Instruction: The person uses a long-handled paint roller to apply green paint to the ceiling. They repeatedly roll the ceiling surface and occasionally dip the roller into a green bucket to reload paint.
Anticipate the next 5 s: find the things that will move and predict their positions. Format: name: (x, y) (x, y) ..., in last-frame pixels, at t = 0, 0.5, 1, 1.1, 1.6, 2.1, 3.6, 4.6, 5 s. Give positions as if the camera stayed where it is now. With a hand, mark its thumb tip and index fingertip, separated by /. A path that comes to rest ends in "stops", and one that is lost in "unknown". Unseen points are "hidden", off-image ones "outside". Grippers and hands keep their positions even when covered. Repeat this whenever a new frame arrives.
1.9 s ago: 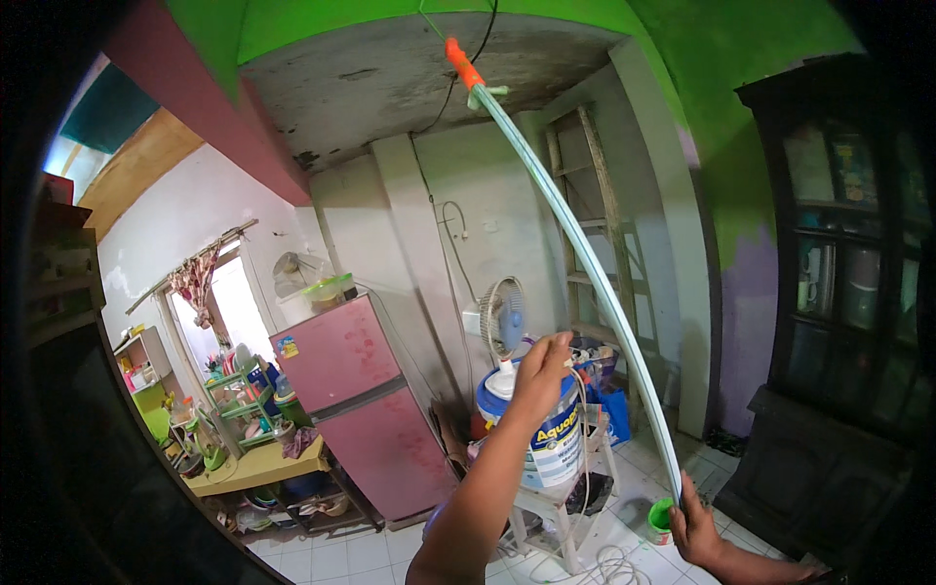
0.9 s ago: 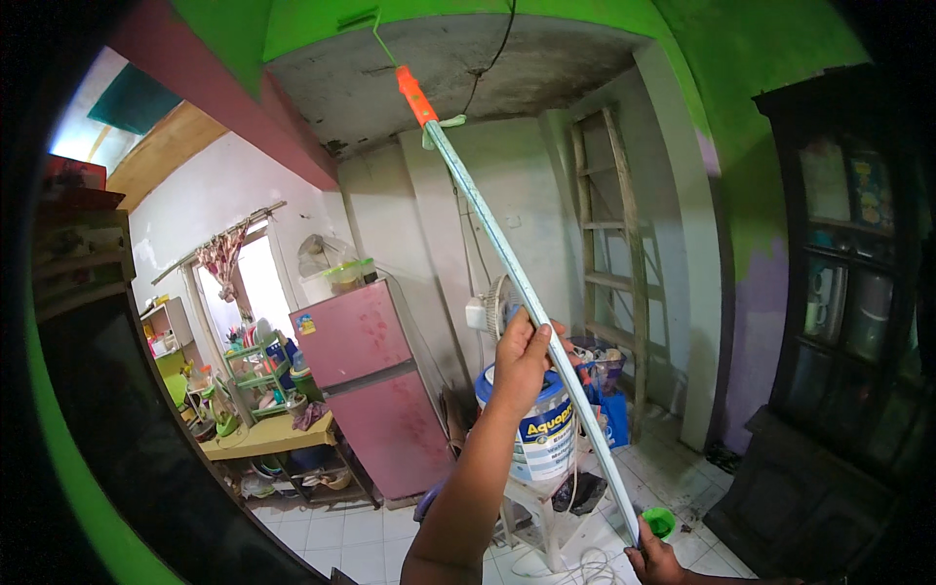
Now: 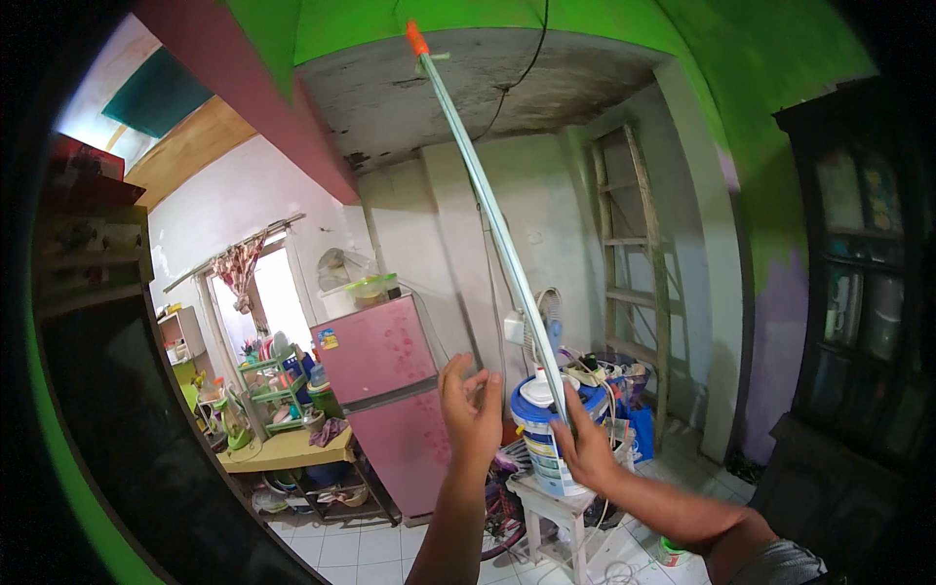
long-handled paint roller with orange grip: (478, 178) (423, 67) (436, 27) (442, 33) (494, 125) (558, 248) (481, 273) (442, 150) (446, 241)
left hand: (493, 379)/(467, 359) (474, 400)/(455, 383) (464, 401)/(448, 385) (469, 402)/(454, 387) (519, 416)/(506, 399) (573, 423)/(572, 410) (526, 406)/(508, 376) (460, 366)/(436, 345) (486, 386)/(470, 370)
right hand: (554, 428)/(570, 382) (449, 157)/(464, 140) (447, 53)/(460, 62) (459, 64)/(472, 77) (583, 303)/(592, 263) (666, 543)/(681, 506) (553, 572)/(557, 558) (479, 318)/(497, 316) (514, 510)/(531, 500)

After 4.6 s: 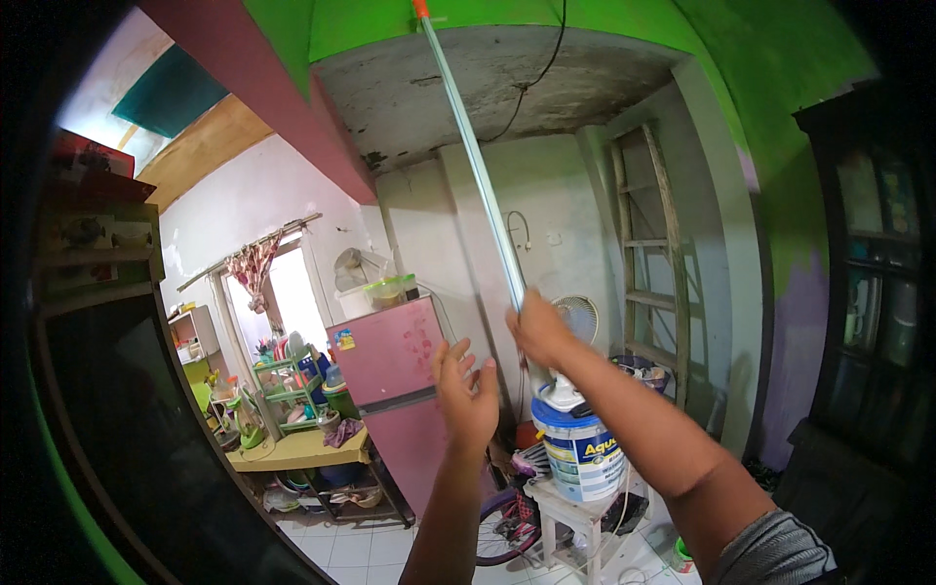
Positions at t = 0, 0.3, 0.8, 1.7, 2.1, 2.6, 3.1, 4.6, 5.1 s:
long-handled paint roller with orange grip: (468, 135) (471, 230) (457, 123) (541, 261) (568, 299) (645, 435) (771, 489) outside (782, 573)
left hand: (488, 361)/(463, 339) (514, 382)/(497, 365) (507, 376)/(474, 353) (549, 330)/(556, 333) (595, 337)/(607, 330) (707, 496)/(704, 486) (739, 561)/(742, 546) outside outside
right hand: (508, 310)/(526, 309) (538, 512)/(555, 502) (497, 294)/(514, 286) (628, 550)/(642, 541) outside outside (773, 569)/(774, 573) unknown

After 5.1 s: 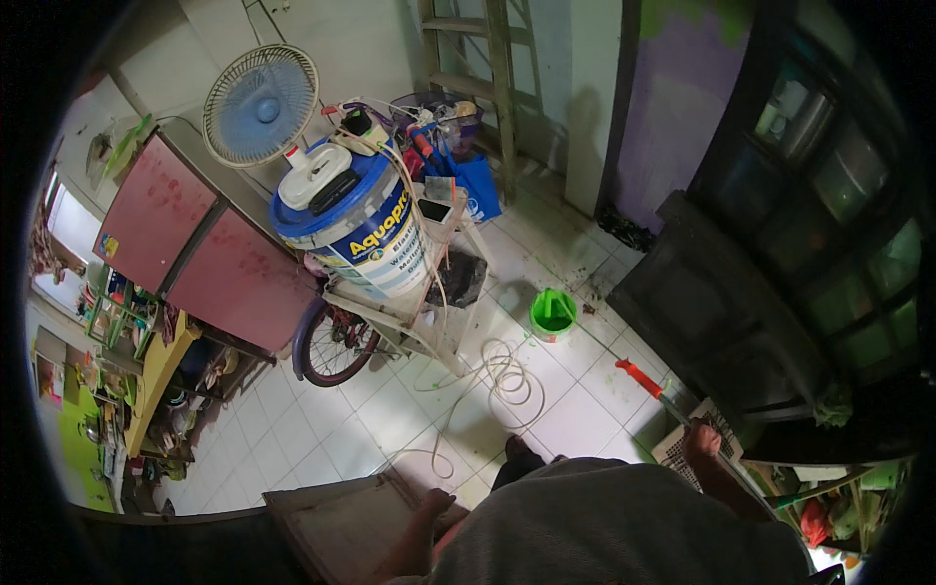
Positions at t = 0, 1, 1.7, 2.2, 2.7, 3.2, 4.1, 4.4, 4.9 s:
long-handled paint roller with orange grip: (658, 392) (685, 363) (668, 324) (675, 333) (685, 342) (681, 382) (661, 416) stops
left hand: (455, 497)/(446, 499) (505, 473)/(497, 473) (509, 498)/(505, 501) (510, 487)/(505, 490) (509, 488)/(501, 488) (488, 481)/(484, 484) (458, 506)/(453, 507) (458, 510)/(454, 511) (464, 502)/(460, 505)
right hand: (686, 433)/(692, 429) (710, 374)/(711, 368) (676, 327)/(678, 327) (682, 338)/(684, 338) (695, 349)/(700, 344) (695, 393)/(705, 399) (672, 437)/(680, 432) (680, 441)/(678, 429) (679, 444)/(673, 428)

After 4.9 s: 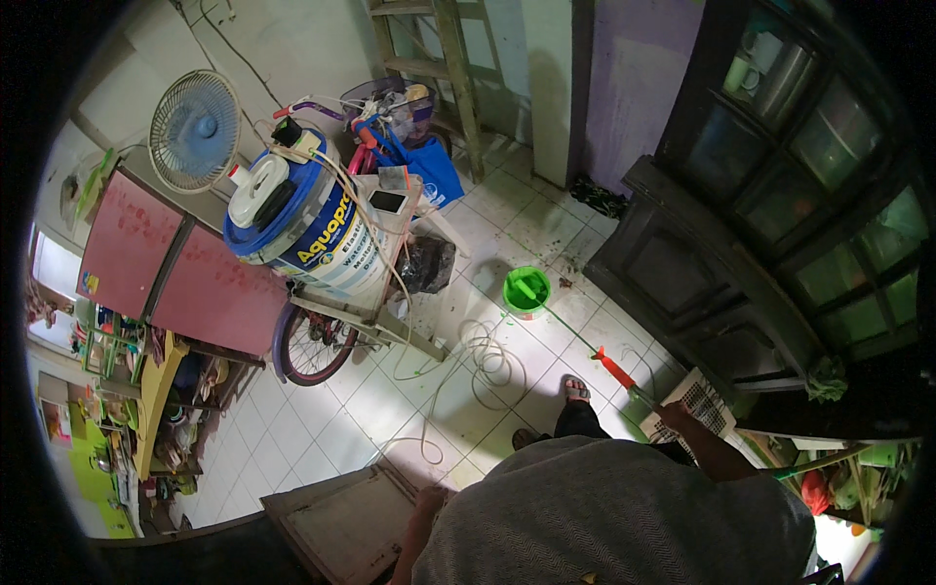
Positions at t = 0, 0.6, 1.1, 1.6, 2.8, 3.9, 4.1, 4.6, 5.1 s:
right hand: (661, 420)/(655, 404) (660, 418)/(650, 403) (646, 405)/(658, 420) (652, 421)/(643, 407) (653, 413)/(658, 412) (670, 418)/(676, 409) stops

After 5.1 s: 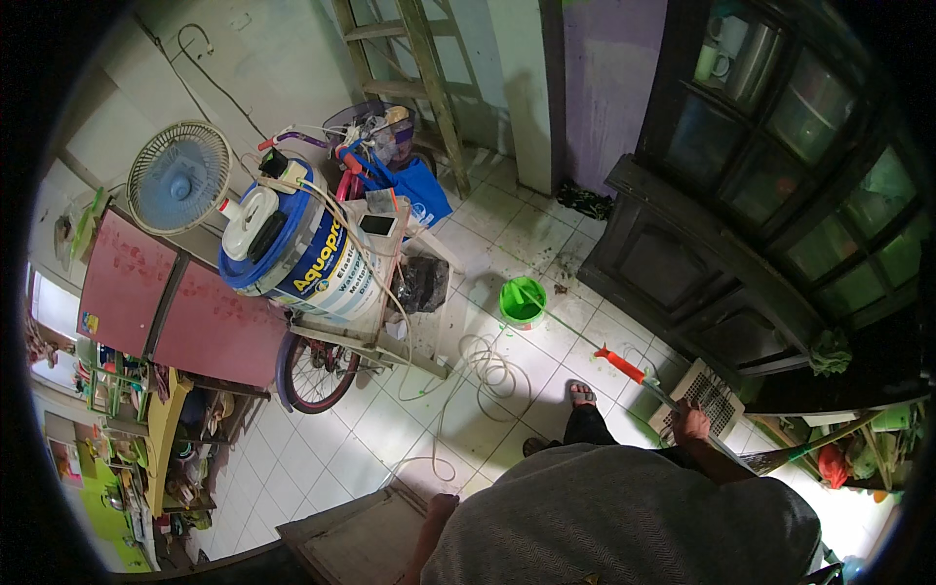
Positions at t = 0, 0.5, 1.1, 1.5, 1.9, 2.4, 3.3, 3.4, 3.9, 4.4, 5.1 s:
long-handled paint roller with orange grip: (652, 386) (644, 396) (618, 391) (611, 383) (593, 380) (567, 362) hidden hidden hidden (698, 227) hidden
left hand: (459, 497)/(457, 502) (459, 502)/(456, 500) (478, 441)/(478, 439) (510, 371)/(511, 366) (516, 366)/(517, 359) (519, 363)/(519, 355) (538, 355)/(536, 344) (541, 354)/(539, 344) (569, 354)/(567, 343) (663, 322)/(661, 307) unknown
right hand: (674, 415)/(681, 404) (664, 418)/(671, 417) (650, 427)/(658, 427) (670, 382)/(673, 386) (689, 371)/(687, 370) (699, 363)/(696, 360) unknown

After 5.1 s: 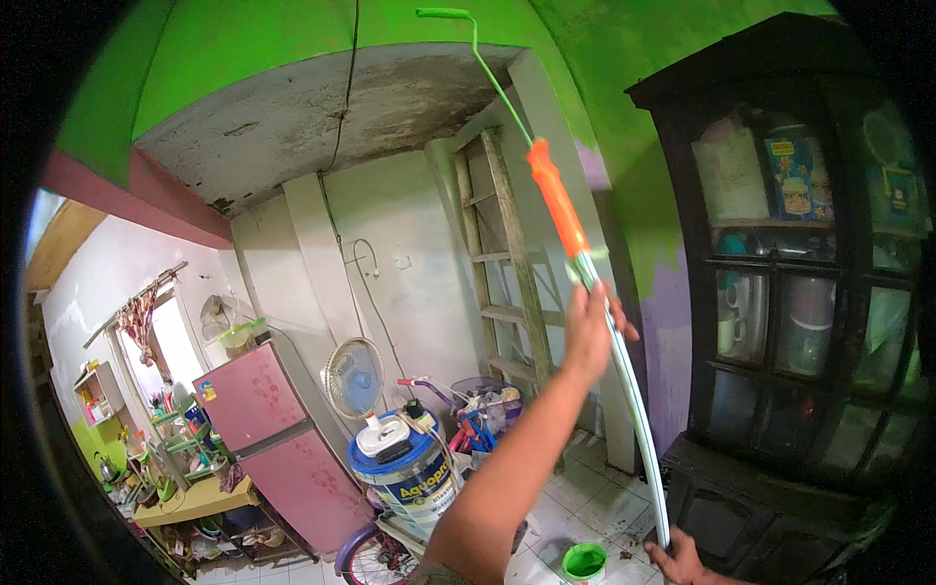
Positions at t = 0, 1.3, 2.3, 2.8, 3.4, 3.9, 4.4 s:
long-handled paint roller with orange grip: (582, 263) (502, 210) (498, 132) (473, 68) (474, 47) (487, 95) (513, 197)
left hand: (594, 284)/(608, 293) (517, 214)/(511, 214) (520, 199)/(507, 203) (475, 248)/(456, 241) (479, 266)/(460, 257) (486, 284)/(469, 273) (509, 273)/(508, 279)
right hand: (652, 545)/(655, 540) (600, 418)/(603, 397) (556, 266)/(560, 226) (492, 112)/(494, 86) (480, 73)/(480, 54) (518, 154)/(521, 123) (603, 403)/(612, 357)

